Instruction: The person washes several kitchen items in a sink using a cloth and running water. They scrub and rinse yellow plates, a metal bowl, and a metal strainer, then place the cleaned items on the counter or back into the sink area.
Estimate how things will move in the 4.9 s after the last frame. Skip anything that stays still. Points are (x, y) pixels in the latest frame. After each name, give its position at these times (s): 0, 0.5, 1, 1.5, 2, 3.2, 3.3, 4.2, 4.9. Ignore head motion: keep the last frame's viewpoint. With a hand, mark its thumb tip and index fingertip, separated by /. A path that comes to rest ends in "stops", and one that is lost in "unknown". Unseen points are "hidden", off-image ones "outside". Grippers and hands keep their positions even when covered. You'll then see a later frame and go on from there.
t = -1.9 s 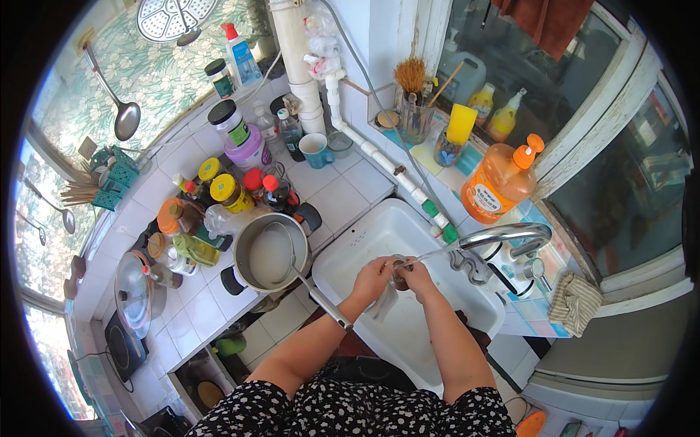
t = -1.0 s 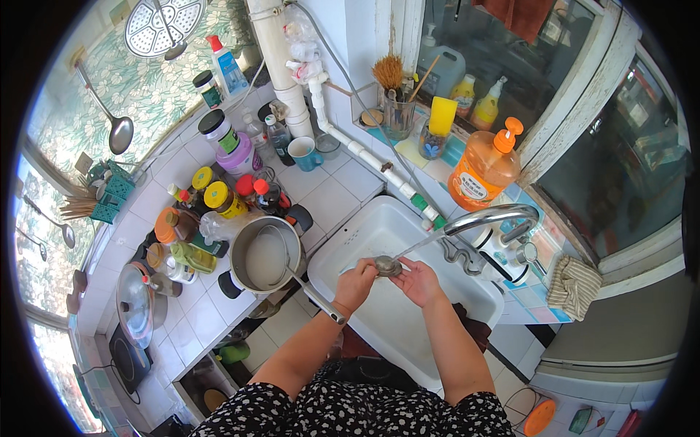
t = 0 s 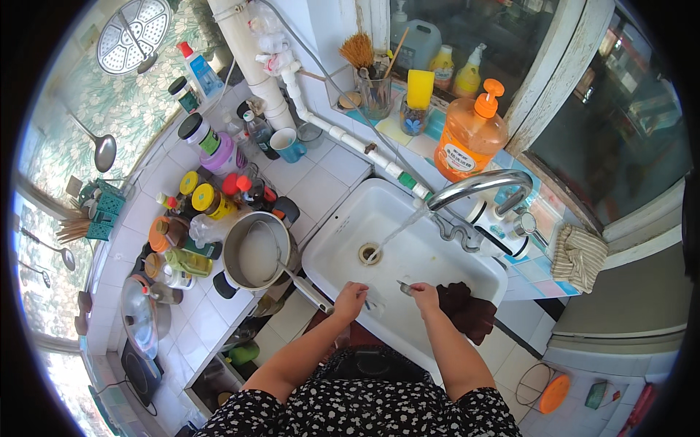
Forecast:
small metal drain strainer: (406, 288) (371, 253) (371, 253) (371, 253) (371, 253) (375, 266) (384, 278) (400, 306) (400, 306)
blue and white striped dishcloth: (372, 303) (355, 292) (348, 274) (385, 278) (370, 281) (412, 308) stops
steel pot with black handles: (257, 251) (257, 251) (257, 251) (257, 251) (257, 251) (257, 251) (257, 251) (268, 250) (290, 255)
left hand: (364, 293)/(365, 289) (346, 294)/(348, 291) (332, 284)/(334, 276) (256, 298)/(264, 293) (254, 295)/(260, 291) (302, 279)/(329, 269) (302, 278)/(327, 270) (230, 272)/(227, 268) (274, 287)/(280, 289)
right hand: (410, 289)/(410, 287) (376, 274)/(381, 263) (371, 263)/(369, 257) (397, 270)/(407, 259) (391, 276)/(396, 268) (380, 283)/(379, 277) (389, 292)/(387, 286) (342, 254)/(329, 258) (353, 301)/(343, 274)

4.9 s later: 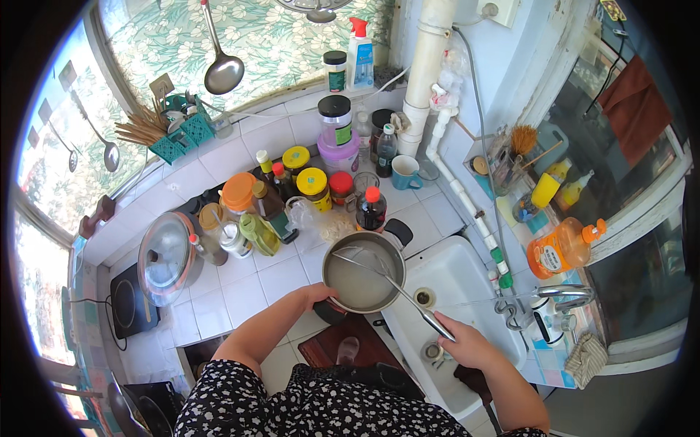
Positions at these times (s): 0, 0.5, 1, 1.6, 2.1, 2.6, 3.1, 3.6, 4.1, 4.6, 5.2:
steel pot with black handles: (364, 272) (393, 293) (412, 265) (424, 243) (435, 235) (427, 245) (436, 259) (427, 266) (407, 275) (414, 283) (420, 276)
long-handled mesh skimmer: (398, 288) (438, 317) (466, 303) (472, 297) (472, 298) (478, 292) (464, 306) (459, 313) (439, 328) (439, 328) (454, 322)
left hand: (341, 296)/(343, 299) (372, 313)/(370, 312) (390, 284)/(374, 271) (401, 261)/(387, 230) (406, 256)/(400, 220) (407, 264)/(398, 253) (418, 284)/(418, 277) (409, 298)/(412, 297) (393, 310)/(401, 312) (400, 318)/(408, 321) (409, 312)/(413, 309)
right hand: (440, 340)/(438, 315) (462, 376)/(467, 355) (473, 372)/(483, 351) (475, 364)/(486, 344) (477, 366)/(490, 346) (468, 365)/(481, 348) (459, 380)/(469, 360) (463, 383)/(477, 360) (563, 335)/(576, 326) (557, 330)/(559, 335) (453, 371)/(463, 350)

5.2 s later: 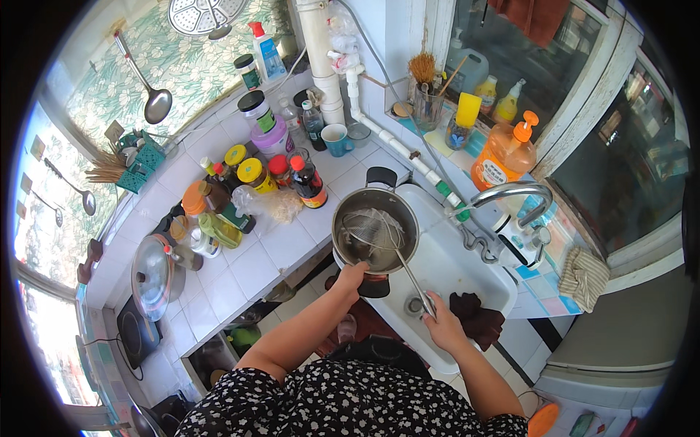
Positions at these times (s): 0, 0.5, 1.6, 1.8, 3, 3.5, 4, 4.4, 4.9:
steel pot with black handles: (375, 231) (374, 232) (376, 232) (378, 236) (410, 248) (410, 244) (384, 226) (383, 198) (384, 178)
long-handled mesh skimmer: (401, 260) (399, 258) (409, 267) (409, 268) (444, 274) (439, 271) (470, 287) (429, 278) (409, 262)
left hand: (367, 265)/(373, 262) (372, 267)/(373, 266) (353, 263)/(353, 261) (358, 264)/(351, 264) (379, 267)/(377, 266) (383, 263)/(369, 254) (359, 247)/(347, 241) (353, 233)/(331, 208) (347, 222)/(325, 187)
right hand: (424, 315)/(431, 292) (430, 322)/(433, 301) (467, 315)/(457, 293) (469, 317)/(455, 292) (487, 326)/(485, 305) (477, 319)/(474, 299) (488, 352)/(485, 338) (457, 322)/(442, 318) (440, 304)/(423, 301)

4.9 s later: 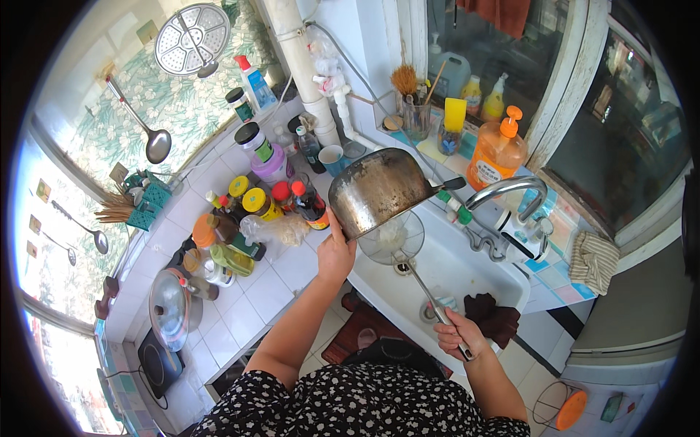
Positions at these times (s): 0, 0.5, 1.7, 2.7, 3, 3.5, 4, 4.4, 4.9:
steel pot with black handles: (381, 193) (381, 196) (412, 270) stops
long-handled mesh skimmer: (412, 271) (419, 276) (457, 310) (538, 368) (519, 360) (492, 355) (496, 355) (531, 371) (442, 299)
left hand: (351, 240)/(325, 209) (355, 241)/(328, 218) (398, 283)/(399, 288) (475, 329)/(481, 311) (472, 329)/(480, 311) (453, 319)/(464, 301) (453, 319)/(462, 302) (465, 333)/(470, 327) (451, 306)/(456, 313)
right hand: (450, 308)/(432, 307) (455, 314)/(439, 314) (471, 358)/(457, 349) (529, 416)/(522, 405) (500, 399)/(511, 391) (474, 381)/(487, 374) (481, 381)/(492, 374) (514, 417)/(512, 407) (465, 329)/(453, 331)

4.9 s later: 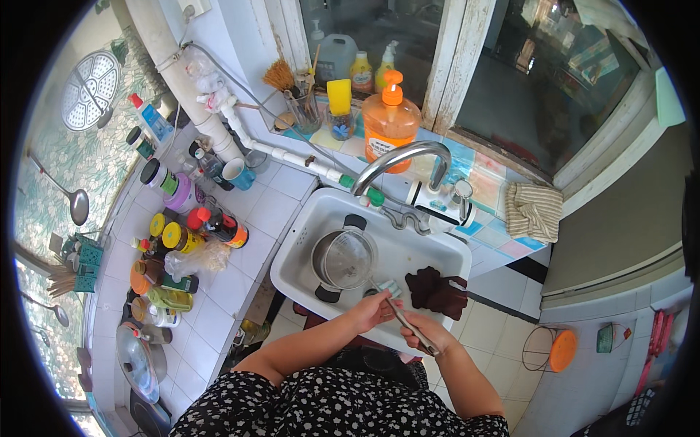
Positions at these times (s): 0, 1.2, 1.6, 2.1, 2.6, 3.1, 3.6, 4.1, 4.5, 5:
long-handled mesh skimmer: (375, 288) (371, 275) (371, 275) (371, 275) (371, 275) (364, 280) (354, 278) (332, 271) (326, 281) (311, 276)
left hand: (388, 292)/(396, 298) (348, 215)/(361, 212) (339, 240)/(349, 238) (323, 292)/(315, 283) (331, 295)/(316, 281) (334, 294)/(328, 275) (335, 298)/(335, 288) (345, 269)/(351, 274) (330, 284)/(333, 281) (314, 280)/(320, 277)
right hand: (405, 315)/(395, 318) (389, 222)/(386, 213) (346, 237)/(346, 236) (383, 312)/(389, 306) (367, 309)/(368, 297) (385, 295)/(385, 284) (376, 302)/(380, 308) (349, 289)/(339, 300) (353, 274)/(351, 270) (329, 254)/(337, 237)

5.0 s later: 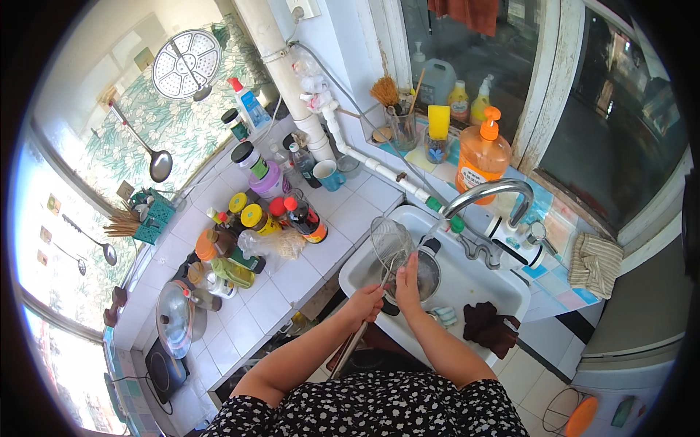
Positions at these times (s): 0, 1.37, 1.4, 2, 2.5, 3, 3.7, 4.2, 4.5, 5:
long-handled mesh skimmer: (382, 283) (384, 293) (384, 294) (379, 293) (382, 294) (381, 290) (376, 286) (383, 275) (386, 276) (386, 268)
left hand: (382, 288)/(388, 287) (383, 299)/(390, 300) (382, 299)/(390, 300) (374, 300)/(375, 302) (375, 304)/(381, 304) (374, 299)/(378, 300) (366, 296)/(378, 297) (381, 280)/(388, 282) (384, 281)/(391, 283) (387, 271)/(392, 273)
right hand: (401, 268)/(411, 254) (392, 278)/(397, 261) (393, 276)/(397, 260) (402, 257)/(406, 244) (408, 244)/(409, 238) (397, 254)/(403, 243) (425, 238)/(416, 241) (399, 244)/(407, 231) (439, 250)/(427, 252) (422, 252)/(415, 247)

